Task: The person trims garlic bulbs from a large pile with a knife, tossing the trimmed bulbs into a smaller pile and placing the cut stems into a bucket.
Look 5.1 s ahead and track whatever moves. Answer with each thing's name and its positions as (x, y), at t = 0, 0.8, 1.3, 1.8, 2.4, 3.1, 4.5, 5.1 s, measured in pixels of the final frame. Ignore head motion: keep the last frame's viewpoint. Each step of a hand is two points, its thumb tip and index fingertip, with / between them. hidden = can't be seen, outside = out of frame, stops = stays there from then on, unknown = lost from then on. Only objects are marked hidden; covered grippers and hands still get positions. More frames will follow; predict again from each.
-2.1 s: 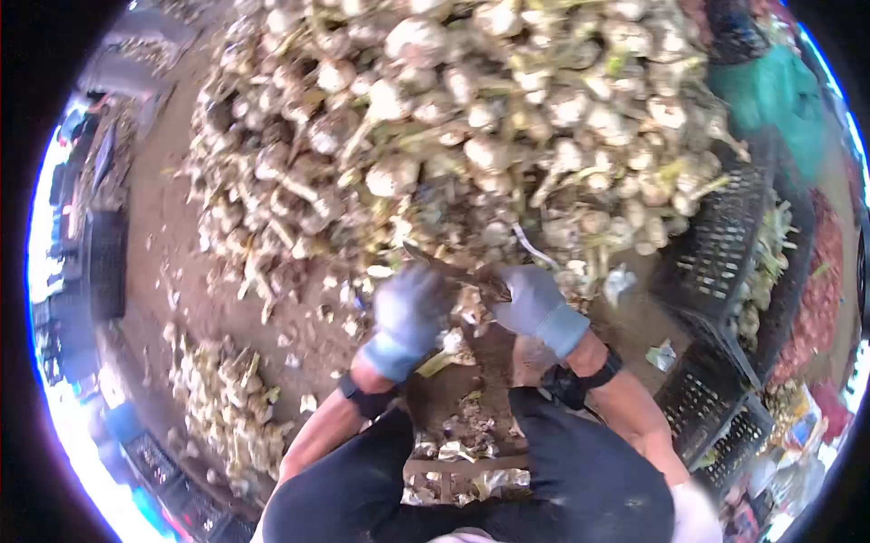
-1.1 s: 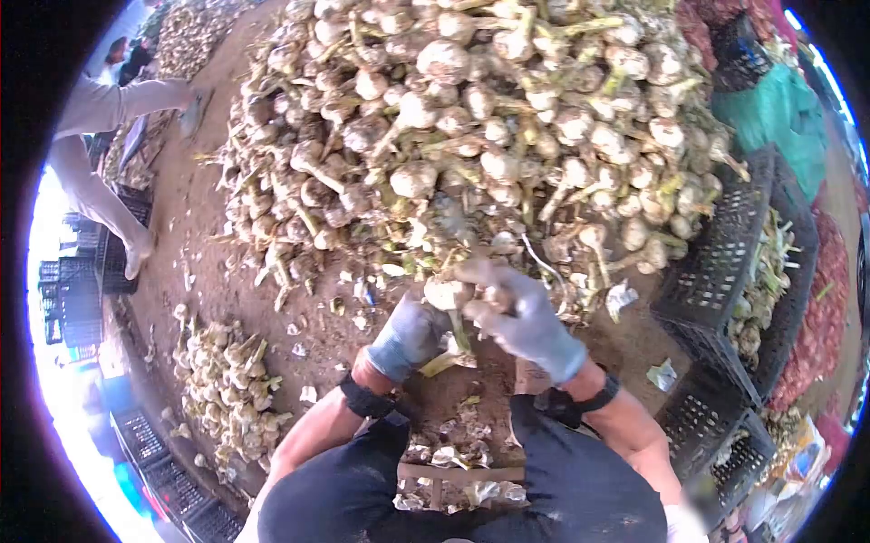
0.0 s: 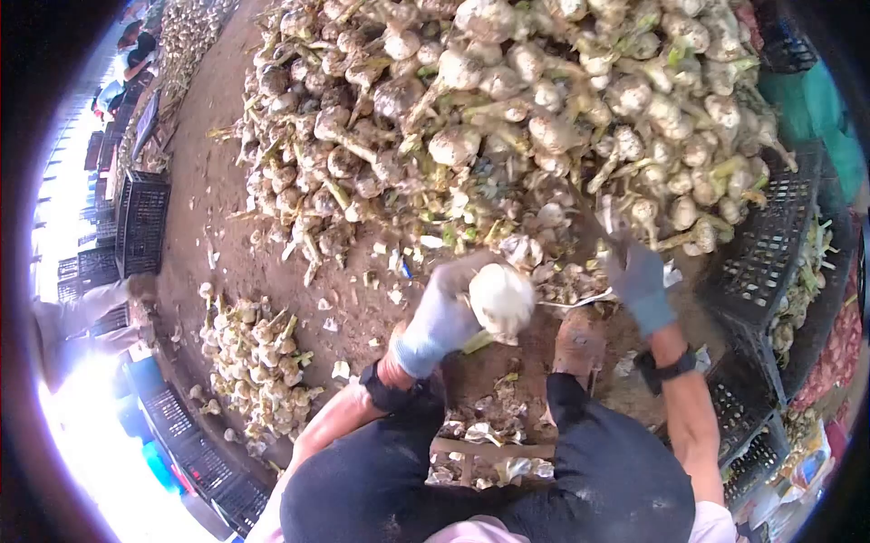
curved knife with dark handle: (598, 231) (487, 241) (618, 198) (490, 257) (467, 294) (560, 226) (699, 211) (518, 271)
garlic bulb: (500, 296) (488, 266) hidden hidden hidden hidden hidden hidden
garlic bulb: (643, 210) (643, 210) (649, 210) (491, 256) (492, 268) (495, 303) hidden hidden
garlic bulb: (703, 236) (703, 236) (703, 236) (703, 236) (703, 236) (703, 236) (703, 237) (472, 267)
left hand: (502, 294)/(506, 281) (492, 260)/(493, 250) (266, 300)/(258, 291) (495, 282)/(507, 263) (492, 289)/(495, 261) (507, 301)/(512, 285) (252, 306)/(243, 298) (484, 280)/(492, 267)
right hand: (589, 266)/(599, 255) (538, 263)/(533, 238) (631, 227)/(644, 197) (515, 290)/(517, 244) (528, 287)/(523, 255) (597, 252)/(600, 242) (696, 239)/(719, 230) (534, 296)/(531, 245)

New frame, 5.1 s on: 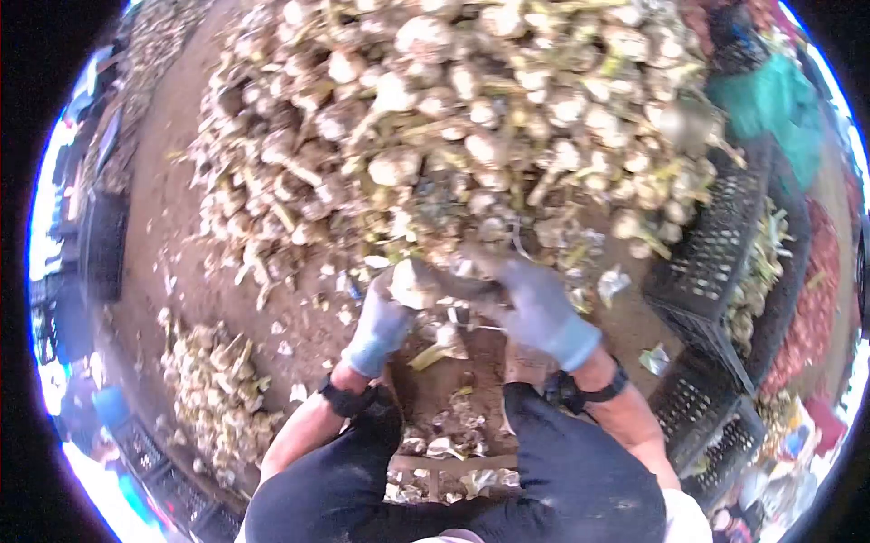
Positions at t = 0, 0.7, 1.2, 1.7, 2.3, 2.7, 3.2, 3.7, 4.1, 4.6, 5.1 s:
curved knife with dark handle: (455, 285) (468, 269) (409, 311) (517, 254) (460, 239) (516, 256) (600, 218) (421, 286) (421, 305) (561, 273) (473, 230)
garlic bulb: (415, 284) (485, 335) (433, 292) (430, 303) (421, 276) (319, 256) hidden hidden hidden hidden hidden
garlic bulb: (627, 224) (627, 224) (627, 224) (627, 224) (627, 224) (627, 224) (605, 233) (434, 275) (439, 286) (438, 290) (455, 289)
left hand: (426, 296)/(433, 282) (472, 323)/(476, 299) (438, 306)/(433, 283) (437, 302)/(447, 280) (431, 265)/(435, 262) (327, 268)/(331, 255) (373, 285)/(373, 264) (425, 305)/(449, 271) (436, 314)/(445, 294) (450, 304)/(444, 268) (439, 298)/(454, 249)
right hand: (473, 308)/(466, 258) (510, 284)/(514, 273) (469, 317)/(474, 295) (520, 276)/(523, 260) (462, 283)/(471, 276) (538, 288)/(541, 267) (589, 250)/(613, 236) (469, 304)/(472, 268) (476, 311)/(478, 291) (557, 280)/(567, 255) (465, 270)/(467, 271)

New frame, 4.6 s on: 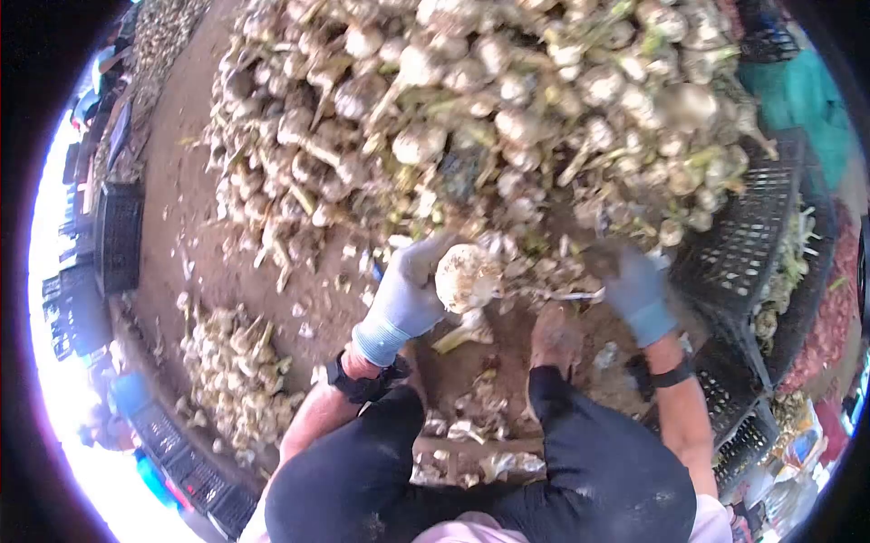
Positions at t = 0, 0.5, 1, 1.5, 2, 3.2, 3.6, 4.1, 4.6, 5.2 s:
curved knife with dark handle: (593, 258) (504, 213) (436, 276) (495, 240) (500, 238) (452, 277) (436, 285) (490, 290) (536, 223) (524, 253)
garlic bulb: (468, 277) (485, 275) (460, 254) (485, 298) (455, 267) hidden hidden hidden hidden hidden
small garlic bulb: (670, 233) (670, 233) (670, 233) (670, 233) (670, 233) (460, 261) (465, 266) (469, 276) (469, 247) (371, 244)
left hand: (480, 292)/(474, 254) (467, 282)/(484, 233) (456, 283)/(472, 261) (467, 293)/(486, 267) (474, 271)/(468, 261) (459, 282)/(460, 249) (466, 285)/(470, 265) (459, 300)/(468, 293) (472, 256)/(463, 224) (390, 244)/(395, 228)
right hand: (588, 266)/(598, 239) (495, 256)/(496, 255) (491, 289)/(498, 255) (494, 291)/(498, 274) (514, 275)/(520, 249) (498, 297)/(494, 258) (498, 299)/(499, 277) (535, 280)/(532, 265) (511, 250)/(503, 264) (554, 282)/(557, 257)

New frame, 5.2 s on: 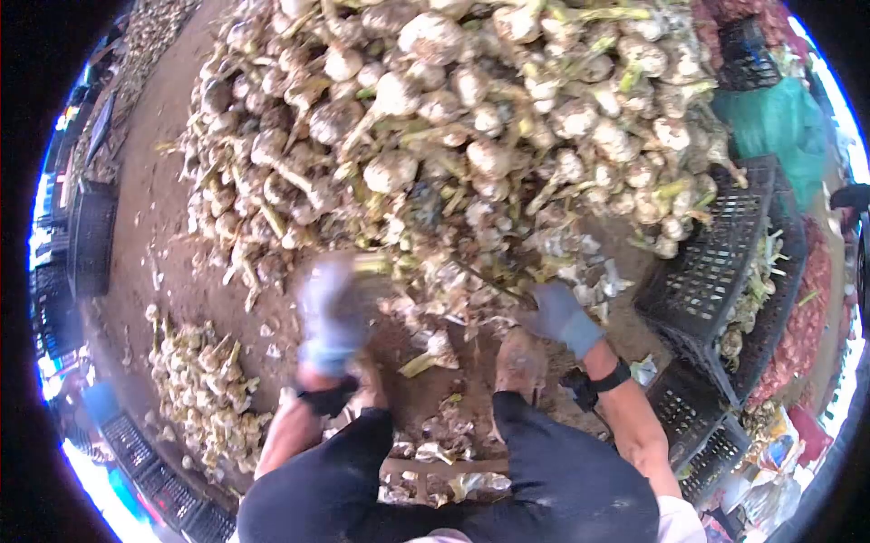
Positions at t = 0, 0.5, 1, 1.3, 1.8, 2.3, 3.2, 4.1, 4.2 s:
curved knife with dark handle: (489, 282) (536, 151) (457, 319) (415, 313) (439, 315) (412, 312) (480, 286) (473, 267) (477, 293)
garlic bulb: hidden (591, 171) (419, 298) (434, 293) (422, 318) (426, 292) (431, 311) (376, 306) (382, 301)
left hand: (360, 275)/(364, 260) (280, 301)/(282, 290) (433, 324)/(439, 311) (426, 325)/(449, 305) (432, 329)/(444, 310) (414, 307)/(417, 283) (422, 319)/(430, 289) (380, 327)/(388, 296) (378, 293)/(390, 276)
right hand: (518, 311)/(522, 286) (567, 192)/(571, 166) (453, 331)/(441, 287) (468, 326)/(472, 305) (498, 297)/(498, 287) (465, 329)/(470, 307) (468, 305)/(482, 279) (455, 298)/(471, 276) (472, 306)/(482, 277)

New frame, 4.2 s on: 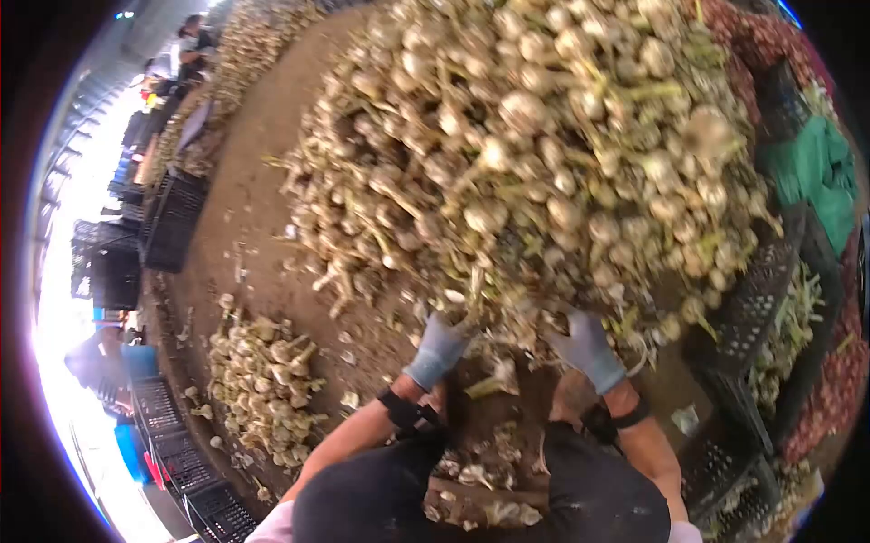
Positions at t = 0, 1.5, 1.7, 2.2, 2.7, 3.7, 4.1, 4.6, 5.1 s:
curved knife with dark handle: (546, 320) (586, 276) (599, 253) (525, 307) (490, 328) (588, 318) (477, 334) (528, 290) (538, 306)
garlic bulb: hidden (622, 274) (576, 286) (502, 316) (507, 320) (514, 349) (499, 325) (505, 330) (487, 326)
left hand: (464, 312)/(475, 301) (291, 321)/(280, 314) (337, 294)/(325, 275) (497, 321)/(505, 297) (502, 333)/(509, 316) (518, 351)/(523, 326) (496, 338)/(499, 315) (502, 326)/(513, 298) (495, 319)/(492, 313)
right hand: (541, 329)/(551, 308) (612, 307)/(613, 279) (576, 290)/(573, 281) (529, 334)/(533, 310) (536, 345)/(537, 331) (593, 326)/(595, 315) (526, 344)/(529, 332) (518, 325)/(522, 327) (533, 329)/(540, 314)

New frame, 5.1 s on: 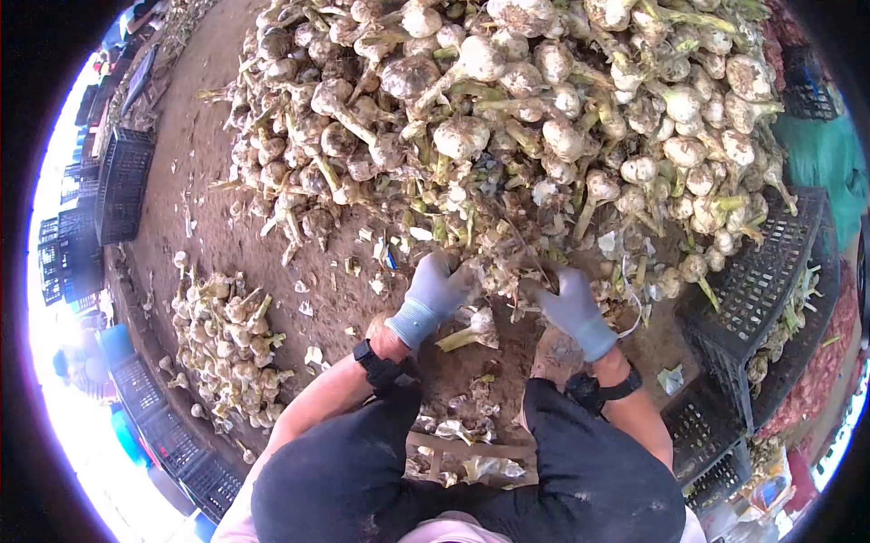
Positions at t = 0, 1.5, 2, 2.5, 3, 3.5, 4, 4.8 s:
curved knife with dark handle: (526, 254) (523, 307) (524, 256) (515, 244) hidden hidden hidden hidden
handful of garlic stems and peels: hidden (470, 297) (480, 240) (474, 223) (434, 254) (227, 447) outside hidden
left hand: (472, 267)/(468, 258) (473, 312)/(467, 320) (480, 245)/(459, 246) (469, 223)/(454, 226) (436, 271)/(428, 253) (223, 445)/(221, 441) outside outside
right hand: (519, 284)/(528, 263) (521, 318)/(544, 305) (517, 267)/(548, 259) (507, 254)/(535, 249) (500, 251)/(528, 240) (365, 357)/(377, 306) (243, 463)/(238, 429) unknown

